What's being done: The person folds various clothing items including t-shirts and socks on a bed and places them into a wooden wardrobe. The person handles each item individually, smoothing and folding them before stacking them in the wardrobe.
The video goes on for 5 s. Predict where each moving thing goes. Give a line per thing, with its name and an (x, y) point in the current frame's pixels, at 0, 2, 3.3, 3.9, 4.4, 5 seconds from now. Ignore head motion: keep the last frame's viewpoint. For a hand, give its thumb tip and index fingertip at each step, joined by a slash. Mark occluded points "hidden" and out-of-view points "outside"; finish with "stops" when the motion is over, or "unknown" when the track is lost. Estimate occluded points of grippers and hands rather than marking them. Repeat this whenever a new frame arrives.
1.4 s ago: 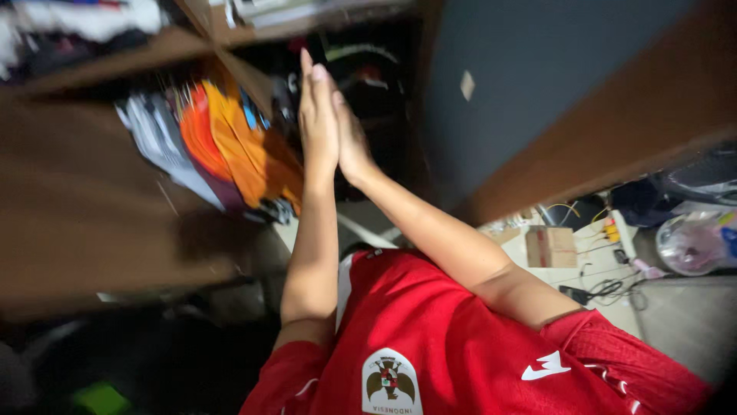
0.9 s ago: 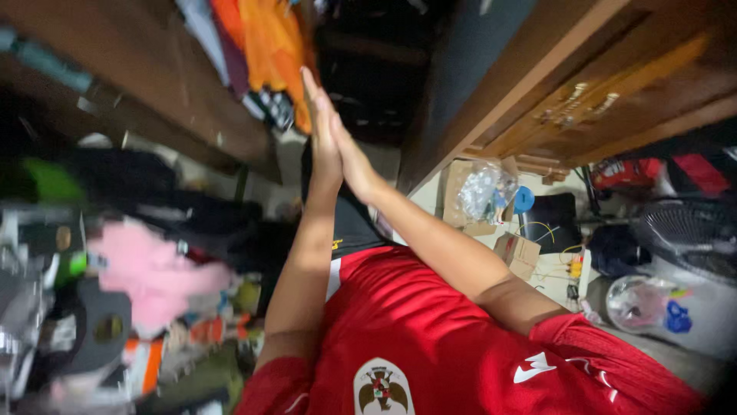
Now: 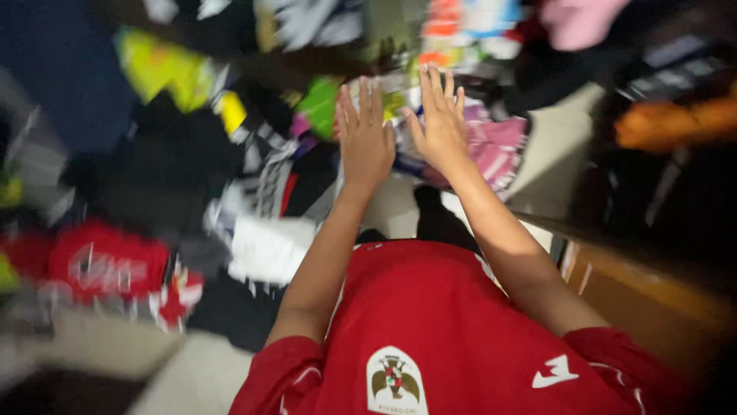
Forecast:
black folded t-shirt with small logo: (173, 156) hidden (181, 266) (196, 242) (211, 209) (242, 198)
left hand: (390, 121)/(372, 79) (245, 222)/(249, 220) (275, 256)/(257, 242) (255, 239)/(244, 221) (273, 247)/(280, 244) (296, 209)/(305, 217)

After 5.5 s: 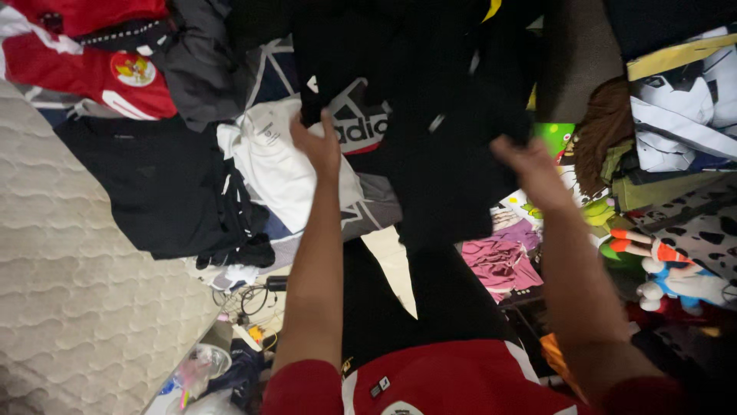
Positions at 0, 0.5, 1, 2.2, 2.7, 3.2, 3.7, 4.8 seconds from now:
black folded t-shirt with small logo: (455, 156) (498, 47) hidden hidden hidden hidden hidden hidden
black garment with white tag: (343, 55) (373, 52) (378, 96) (335, 138) (345, 128) (356, 126) (343, 163) (197, 146)
left hand: (326, 113)/(299, 112) (360, 105)/(344, 86) (358, 160)/(343, 144) (302, 185)/(309, 178) (313, 168)/(298, 173) (311, 144)/(291, 127) (291, 213)/(282, 205) (190, 234)/(188, 228)
right hand: (499, 143)/(511, 141) (505, 72)/(497, 67) (387, 158)/(391, 132) (338, 190)/(331, 170) (400, 105)/(418, 82) (374, 146)/(383, 144) (354, 223)/(351, 220) (305, 159)/(307, 143)

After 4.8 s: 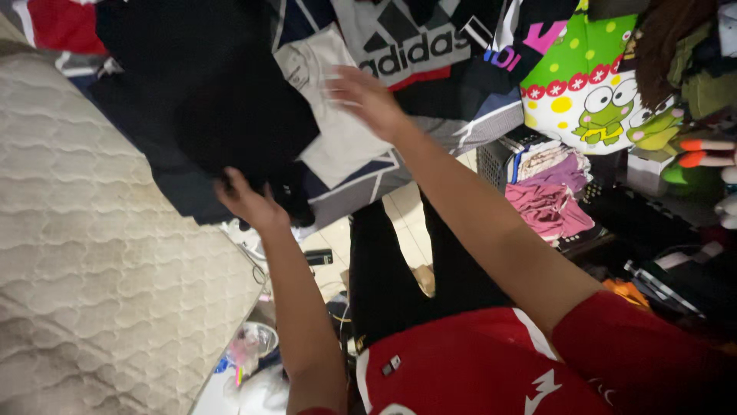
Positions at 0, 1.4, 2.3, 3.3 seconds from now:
black garment with white tag: (225, 92) (211, 70) stops
grey Adidas t-shirt: (405, 35) outside (397, 59) hidden
left hand: (232, 174)/(227, 175) (367, 86)/(379, 74) (388, 108)/(357, 101) (429, 52)/(395, 60)
right hand: (342, 80)/(340, 71) outside (430, 67)/(452, 60) outside

